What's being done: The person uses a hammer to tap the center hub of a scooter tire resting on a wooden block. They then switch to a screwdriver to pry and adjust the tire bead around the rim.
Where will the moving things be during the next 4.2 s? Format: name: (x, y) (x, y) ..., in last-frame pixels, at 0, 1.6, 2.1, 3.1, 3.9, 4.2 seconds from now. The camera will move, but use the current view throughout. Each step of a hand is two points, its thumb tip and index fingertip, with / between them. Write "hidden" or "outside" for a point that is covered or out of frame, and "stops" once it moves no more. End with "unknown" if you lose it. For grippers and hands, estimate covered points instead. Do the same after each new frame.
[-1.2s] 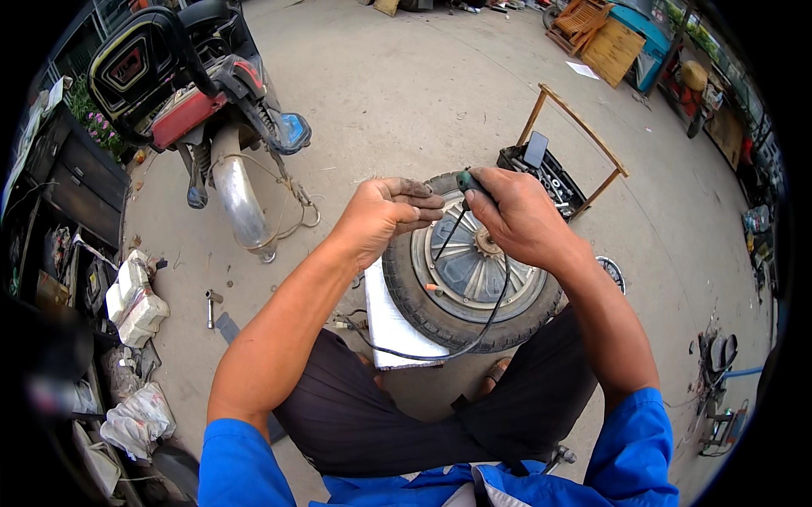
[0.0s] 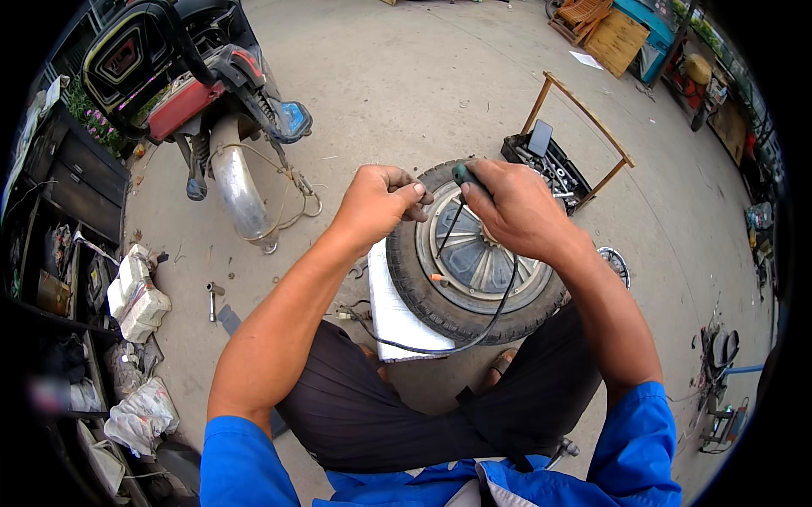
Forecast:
green and black handled screwdriver: (463, 195) (452, 205) (463, 213) (460, 197) (461, 221) (457, 219)
left hand: (427, 184)/(425, 192) (448, 245)/(447, 234) (451, 237)/(445, 236) (459, 233)/(449, 235) (452, 234)/(448, 234) (448, 234)/(450, 237)
right hand: (468, 188)/(476, 184) (456, 215)/(442, 191) (458, 230)/(449, 196) (461, 177)/(461, 160) (457, 193)/(457, 185) (463, 224)/(452, 178)

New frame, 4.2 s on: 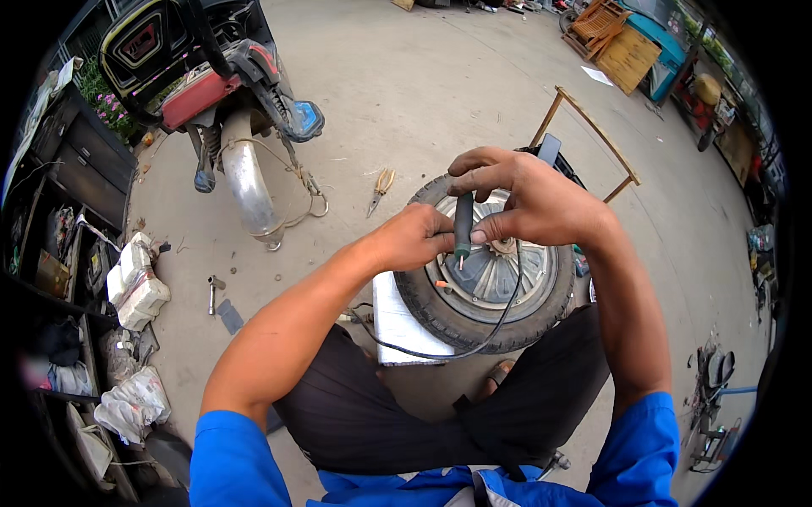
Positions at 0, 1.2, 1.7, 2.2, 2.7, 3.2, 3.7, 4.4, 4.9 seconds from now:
green and black handled screwdriver: (463, 228) (452, 219) (460, 227) (443, 206) (462, 212) (452, 207) (460, 222) (462, 203) (457, 209)
right hand: (469, 233)/(460, 186) (453, 216)/(475, 198) (464, 212)/(462, 189) (450, 213)/(467, 194) (479, 241)/(459, 190) (446, 209)/(458, 185) (482, 229)/(457, 194) (459, 196)/(460, 182) (481, 231)/(470, 195)

